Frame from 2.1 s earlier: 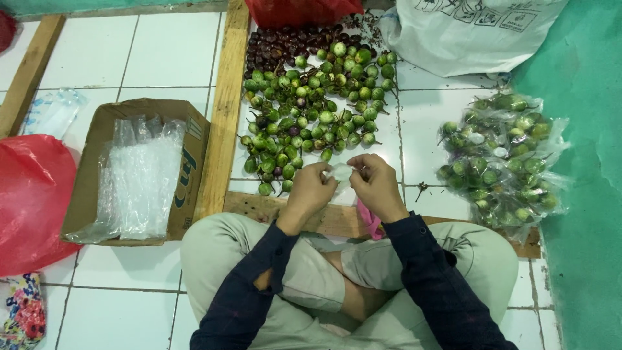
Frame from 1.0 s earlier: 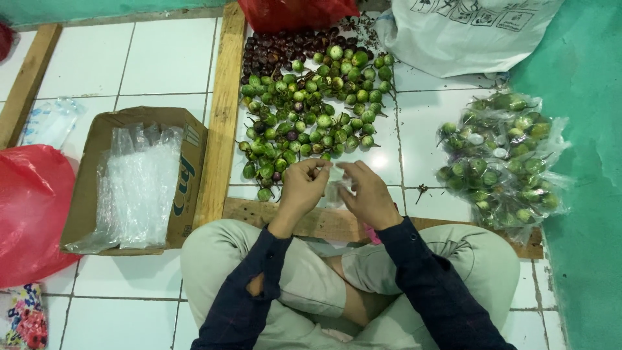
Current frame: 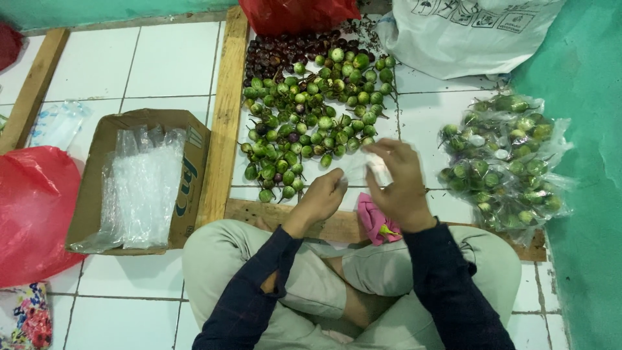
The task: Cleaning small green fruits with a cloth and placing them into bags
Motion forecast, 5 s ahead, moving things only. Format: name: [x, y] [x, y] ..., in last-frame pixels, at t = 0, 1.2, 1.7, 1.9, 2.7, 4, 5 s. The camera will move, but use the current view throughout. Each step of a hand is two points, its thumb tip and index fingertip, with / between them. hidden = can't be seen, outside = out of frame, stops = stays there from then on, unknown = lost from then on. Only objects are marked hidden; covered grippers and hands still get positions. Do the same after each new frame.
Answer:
small clear plastic bag: [375, 169] [349, 186] [342, 179] [345, 175] [362, 172] [574, 149] [574, 149]
left hand: [341, 184]/[343, 190] [350, 184]/[353, 180] [336, 175]/[338, 167] [341, 177]/[343, 169] [361, 157]/[360, 163] [577, 151]/[568, 133] [345, 235]/[346, 227]
right hand: [371, 164]/[365, 148] [352, 175]/[348, 166] [341, 187]/[341, 159] [350, 178]/[348, 161] [357, 179]/[366, 156] [575, 175]/[601, 166] [363, 196]/[364, 190]

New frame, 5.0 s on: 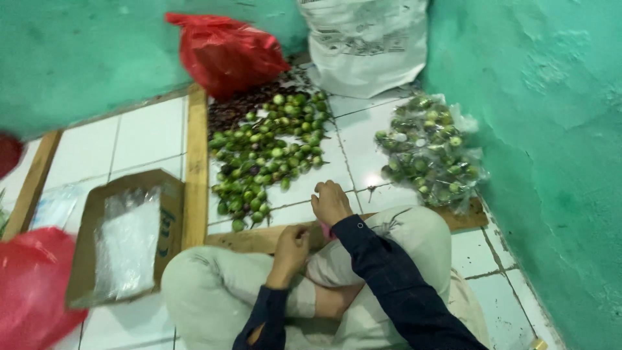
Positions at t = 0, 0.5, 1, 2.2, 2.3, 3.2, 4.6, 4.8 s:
pink cloth: [327, 229] [327, 229] [327, 209] [303, 176] [307, 170] [307, 172] [298, 173] [296, 172]
small green fruit with stem: hidden hidden hidden [271, 173] [272, 170] [276, 168] [294, 180] [293, 179]
left hand: [307, 233]/[308, 227] [313, 264]/[311, 260] [271, 217]/[269, 219] [259, 160]/[264, 154] [266, 161]/[270, 156] [270, 169]/[273, 171] [298, 183]/[295, 174] [293, 182]/[294, 174]
right hand: [314, 196]/[317, 192] [315, 236]/[318, 244] [326, 223]/[339, 207] [303, 162]/[296, 164] [315, 155]/[307, 155] [317, 155]/[305, 162] [296, 170]/[295, 168] [296, 170]/[295, 169]

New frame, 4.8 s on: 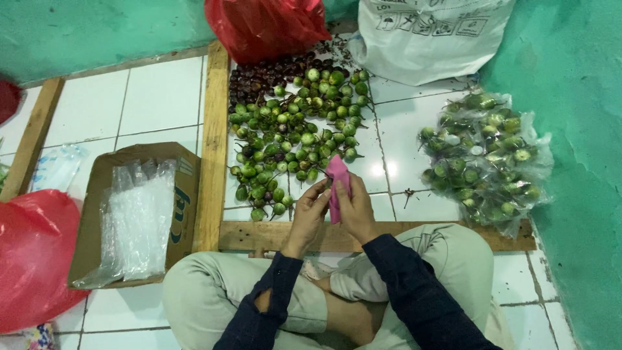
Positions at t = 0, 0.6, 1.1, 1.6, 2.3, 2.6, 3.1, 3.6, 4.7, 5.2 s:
left hand: [329, 191]/[330, 180] [323, 190]/[324, 185] [329, 191]/[329, 183] [325, 190]/[327, 180] [334, 195]/[326, 175] [338, 199]/[329, 176] [344, 205]/[342, 191] [334, 198]/[331, 179] [331, 192]/[325, 180] [340, 200]/[335, 187]

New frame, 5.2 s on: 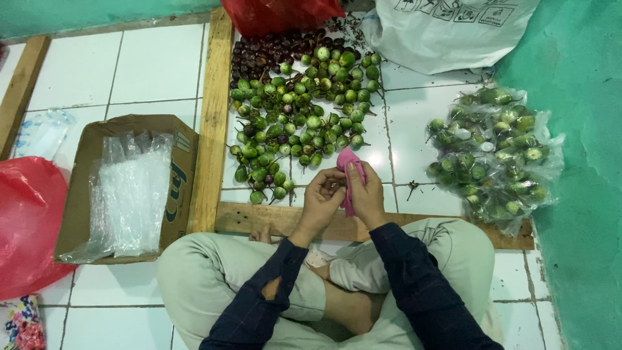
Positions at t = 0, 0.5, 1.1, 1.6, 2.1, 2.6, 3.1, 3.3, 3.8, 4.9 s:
pink cloth: [351, 173] [358, 173] [351, 174] [340, 193] [375, 192] [363, 198] [360, 196] [358, 193] [351, 189] [351, 175]
small green fruit with stem: [344, 181] [350, 181] [342, 177] [318, 183] [324, 216] [323, 220] stops
left hand: [347, 189]/[343, 175] [356, 189]/[349, 173] [344, 181]/[341, 166] [329, 183]/[325, 170] [332, 225]/[324, 216] [330, 222]/[319, 220] [296, 193]/[286, 193] [267, 180]/[254, 177] [274, 172]/[260, 168] [345, 179]/[342, 172]
right hand: [348, 165]/[345, 165] [361, 160]/[357, 173] [352, 165]/[351, 167] [335, 185]/[335, 178] [375, 179]/[375, 177] [359, 187]/[362, 184] [367, 177]/[361, 184] [364, 174]/[359, 178] [359, 170]/[352, 179] [349, 171]/[348, 170]

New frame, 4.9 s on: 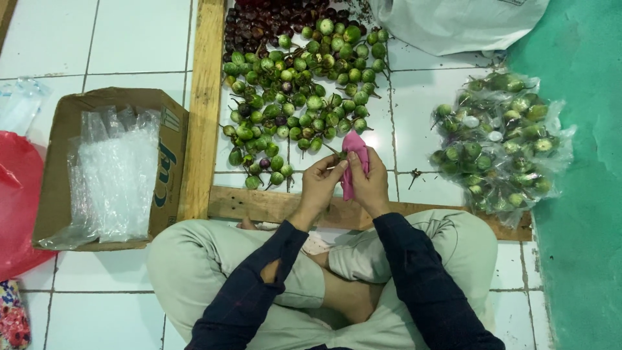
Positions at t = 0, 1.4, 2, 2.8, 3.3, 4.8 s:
pink cloth: [353, 158] [354, 160] [357, 167] [354, 159] [364, 160] [374, 157]
small green fruit with stem: [342, 158] [338, 156] [344, 179] [340, 156] [349, 158] [355, 174]
left hand: [346, 162]/[342, 155] [339, 156]/[340, 145] [348, 166]/[352, 175] [341, 155]/[346, 144] [343, 156]/[348, 147] [353, 171]/[359, 166]
right hand: [351, 154]/[350, 152] [358, 144]/[353, 159] [343, 160]/[348, 160] [352, 142]/[361, 137] [367, 147]/[357, 155] [363, 140]/[363, 142]

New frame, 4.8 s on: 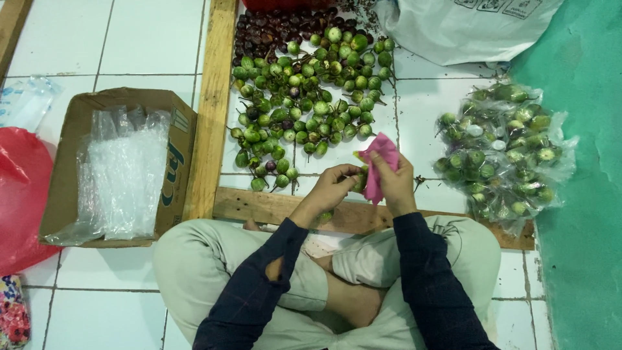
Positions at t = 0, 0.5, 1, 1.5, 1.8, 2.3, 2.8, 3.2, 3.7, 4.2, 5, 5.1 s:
pink cloth: [379, 163] [359, 167] [356, 193] [374, 183] [360, 179] [372, 169] [370, 174] [370, 176] [370, 174] [364, 163] [360, 157] [362, 156]
small green fruit with stem: [360, 180] [348, 170] [355, 163] [340, 157] [343, 176] [317, 179] [307, 205] [311, 208] stops
left hand: [358, 177]/[364, 172] [348, 168]/[347, 161] [352, 167]/[351, 153] [338, 160]/[335, 151] [344, 163]/[341, 156] [327, 183]/[320, 178] [308, 210]/[302, 208] [313, 208]/[304, 209] [311, 205]/[299, 207] [268, 179]/[262, 183] [300, 161]/[298, 154] [304, 160]/[301, 152]
right hand: [369, 146]/[368, 148] [348, 164]/[356, 161] [362, 165]/[344, 173] [362, 163]/[351, 178] [356, 162]/[359, 183] [364, 160]/[373, 170] [367, 167]/[374, 171] [365, 170]/[373, 171] [365, 165]/[370, 169] [386, 147]/[369, 143] [391, 136]/[370, 133] [391, 136]/[371, 132]

